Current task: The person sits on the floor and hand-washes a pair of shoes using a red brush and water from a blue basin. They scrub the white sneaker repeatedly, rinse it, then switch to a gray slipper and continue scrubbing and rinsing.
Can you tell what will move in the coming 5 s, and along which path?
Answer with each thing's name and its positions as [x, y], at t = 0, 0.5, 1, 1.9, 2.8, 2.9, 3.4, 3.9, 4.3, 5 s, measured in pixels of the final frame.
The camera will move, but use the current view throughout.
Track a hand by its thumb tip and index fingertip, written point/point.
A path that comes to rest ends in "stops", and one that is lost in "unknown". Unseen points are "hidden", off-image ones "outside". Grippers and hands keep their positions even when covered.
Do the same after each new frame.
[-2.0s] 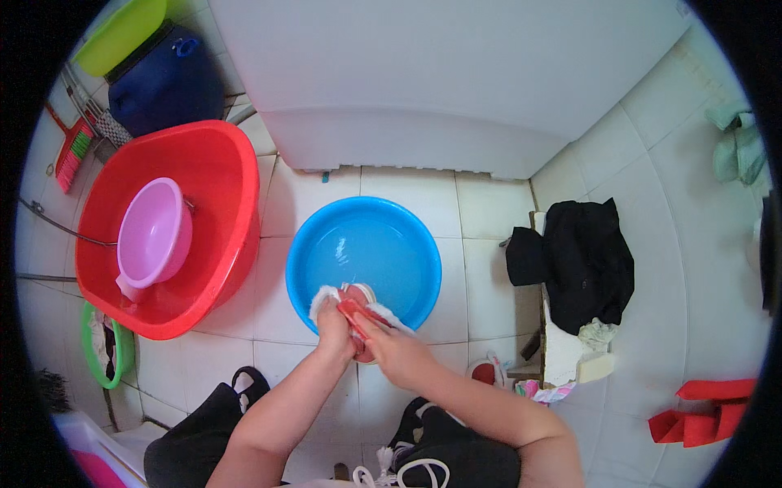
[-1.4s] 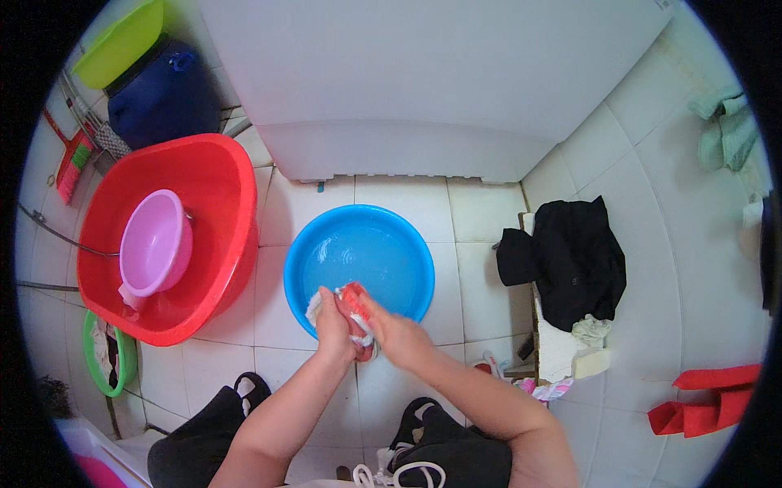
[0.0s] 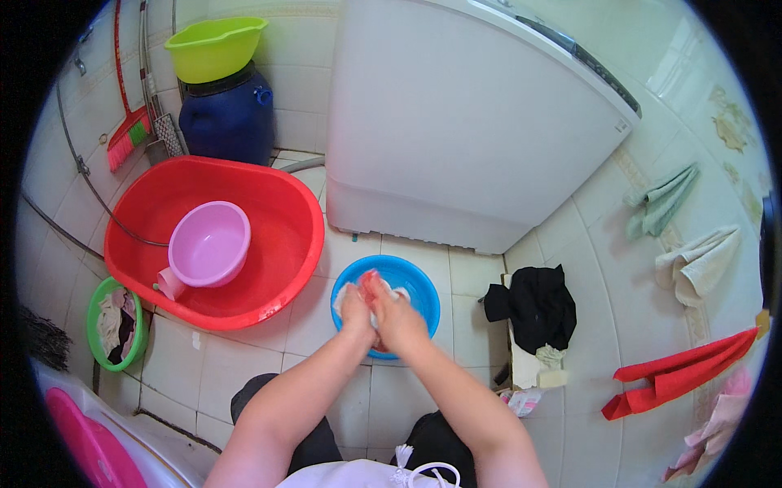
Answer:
pink and white sneaker: [370, 311] [374, 313] [369, 315] [356, 307] [370, 307] [373, 295] [374, 287] [381, 288] [379, 291] [375, 300]
red scrub brush: [373, 289] [385, 269] [376, 278] [361, 294] [378, 287] [373, 290] [406, 283] [407, 284] [404, 280] [384, 289]
left hand: [343, 281]/[368, 277] [345, 279]/[369, 276] [345, 279]/[369, 279] [332, 278]/[357, 282] [360, 265]/[372, 284] [361, 266]/[373, 291] [352, 265]/[367, 261] [351, 257]/[377, 258] [371, 272]/[371, 266] [382, 292]/[380, 282]
right hand: [376, 307]/[378, 283] [375, 296]/[377, 271] [375, 293]/[377, 273] [370, 298]/[372, 279] [377, 294]/[375, 274] [380, 293]/[378, 274] [391, 299]/[401, 259] [387, 295]/[402, 261] [399, 284]/[405, 260] [390, 293]/[388, 274]

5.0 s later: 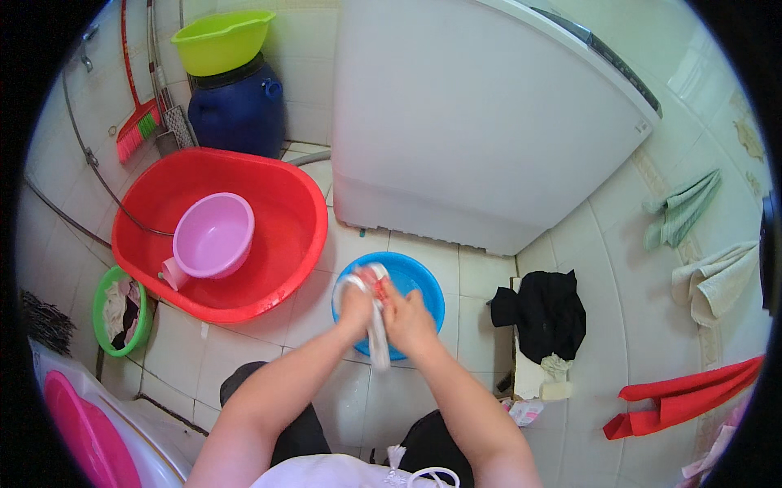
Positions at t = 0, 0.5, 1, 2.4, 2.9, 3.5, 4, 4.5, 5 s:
pink and white sneaker: [374, 299] [379, 311] [380, 314] [355, 265] [388, 277] [386, 271] [353, 255] [365, 253] [362, 254]
red scrub brush: [382, 289] [391, 280] [395, 275] [365, 299] [421, 295] [421, 291] [390, 320] hidden hidden
left hand: [382, 292]/[381, 281] [383, 292]/[385, 275] [377, 293]/[382, 283] [339, 260]/[353, 257] [357, 271]/[376, 264] [378, 273]/[393, 279] [349, 256]/[375, 254] [356, 261]/[389, 259] [341, 258]/[372, 253]
right hand: [389, 294]/[388, 274] [394, 283]/[398, 261] [390, 290]/[393, 268] [372, 305]/[373, 281] [415, 270]/[417, 267] [400, 277]/[412, 265] [372, 299]/[380, 284] [373, 280]/[377, 256] [358, 293]/[358, 272]

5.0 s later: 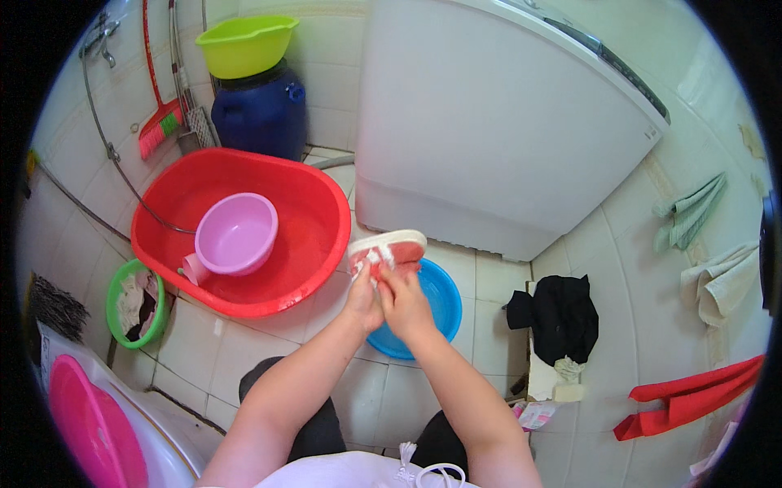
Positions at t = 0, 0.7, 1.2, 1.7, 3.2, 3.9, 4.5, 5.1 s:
pink and white sneaker: [386, 254] [368, 255] [390, 268] [393, 275] [374, 284] [377, 295] [372, 298] [389, 290]
red scrub brush: hidden [429, 298] [440, 291] [458, 285] [392, 283] [417, 286] [396, 282] [454, 283]
left hand: [366, 257]/[395, 253] [352, 253]/[380, 247] [364, 252]/[379, 252] [389, 268]/[392, 263] [376, 281]/[380, 280] [374, 284]/[380, 286] [366, 286]/[380, 285] [375, 277]/[379, 275]
right hand: [382, 290]/[383, 269] [411, 299]/[422, 276] [418, 293]/[440, 268] [433, 283]/[443, 274] [401, 285]/[395, 263] [419, 293]/[416, 279] [397, 294]/[391, 275] [444, 273]/[455, 258]

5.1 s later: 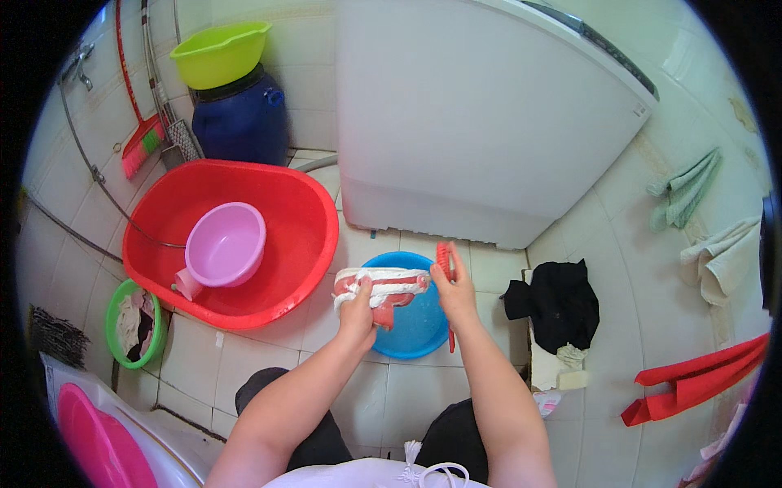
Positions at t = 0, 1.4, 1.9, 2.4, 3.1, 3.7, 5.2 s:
pink and white sneaker: [380, 290] [376, 286] [376, 284] [378, 284] [376, 287] [379, 284] [363, 286]
red scrub brush: [446, 278] [423, 284] [449, 283] [433, 291] [419, 289] [451, 293] [390, 291]
left hand: [365, 278]/[369, 276] [396, 296]/[389, 283] [392, 298]/[379, 280] [395, 295]/[386, 279] [398, 301]/[388, 283] [400, 297]/[388, 278] [373, 282]/[371, 281]
right hand: [435, 269]/[446, 252] [413, 300]/[424, 279] [427, 288]/[434, 277] [417, 299]/[424, 285] [418, 297]/[423, 280] [427, 297]/[436, 289] [396, 299]/[397, 270]

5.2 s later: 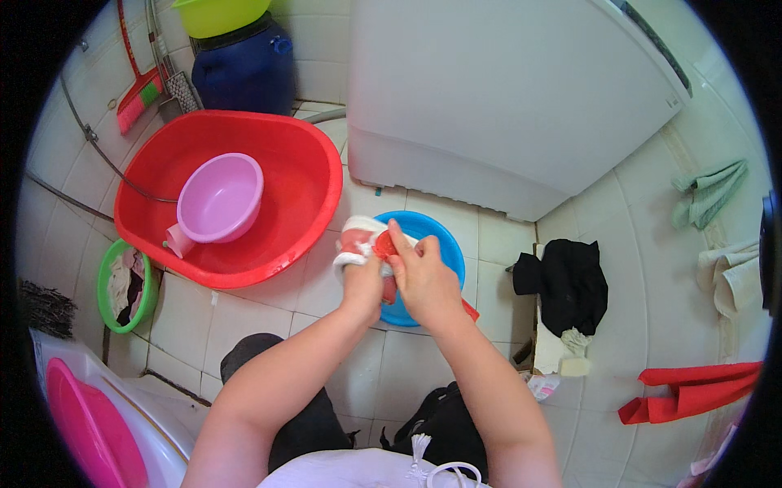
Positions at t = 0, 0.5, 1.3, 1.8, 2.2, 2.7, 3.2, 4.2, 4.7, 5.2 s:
pink and white sneaker: [367, 246] [359, 252] [373, 254] [378, 254] [357, 252] [373, 262] [360, 257] [385, 251] [376, 235] [371, 250]
red scrub brush: [397, 254] [410, 249] [446, 255] [425, 254] [382, 250] [401, 239] [382, 241] [428, 253] [395, 237] [402, 221]
left hand: [379, 242]/[376, 241] [349, 235]/[360, 237] [343, 239]/[359, 235] [365, 235]/[387, 242] [354, 232]/[361, 236] [372, 245]/[375, 243] [372, 249]/[379, 247] [403, 262]/[398, 249] [366, 226]/[373, 219] [361, 233]/[369, 226]
right hand: [404, 263]/[406, 230] [413, 261]/[410, 237] [435, 243]/[452, 223] [406, 246]/[413, 223] [386, 257]/[396, 223] [400, 252]/[401, 230] [391, 246]/[392, 229] [423, 235]/[425, 219] [399, 262]/[400, 228] [394, 253]/[403, 220]

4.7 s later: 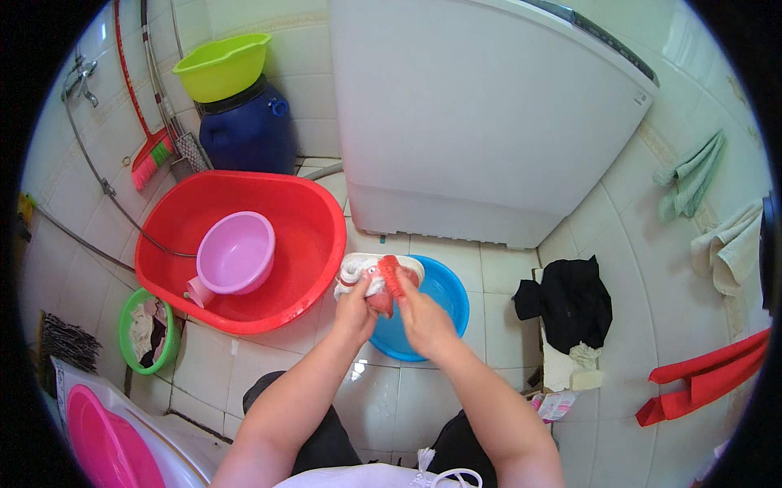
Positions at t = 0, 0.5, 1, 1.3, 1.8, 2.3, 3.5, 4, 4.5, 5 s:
pink and white sneaker: [376, 279] [374, 293] [376, 293] [389, 292] [397, 296] [399, 294] [371, 293] [379, 308] [377, 290] [389, 299]
red scrub brush: [392, 279] [398, 264] [405, 268] [430, 265] [433, 267] [435, 267] [383, 283] [387, 273] [383, 289] [419, 276]
left hand: [367, 272]/[373, 265] [364, 279]/[371, 271] [365, 281]/[375, 275] [367, 282]/[377, 276] [372, 278]/[399, 288] [389, 288]/[401, 285] [370, 280]/[373, 274] [380, 291]/[387, 285] [377, 284]/[383, 276] [388, 289]/[392, 284]
right hand: [398, 301]/[396, 271] [393, 294]/[399, 263] [404, 291]/[410, 266] [428, 273]/[436, 248] [419, 278]/[433, 247] [423, 281]/[434, 250] [390, 297]/[389, 271] [395, 292]/[394, 266] [392, 306]/[387, 283] [423, 276]/[424, 254]

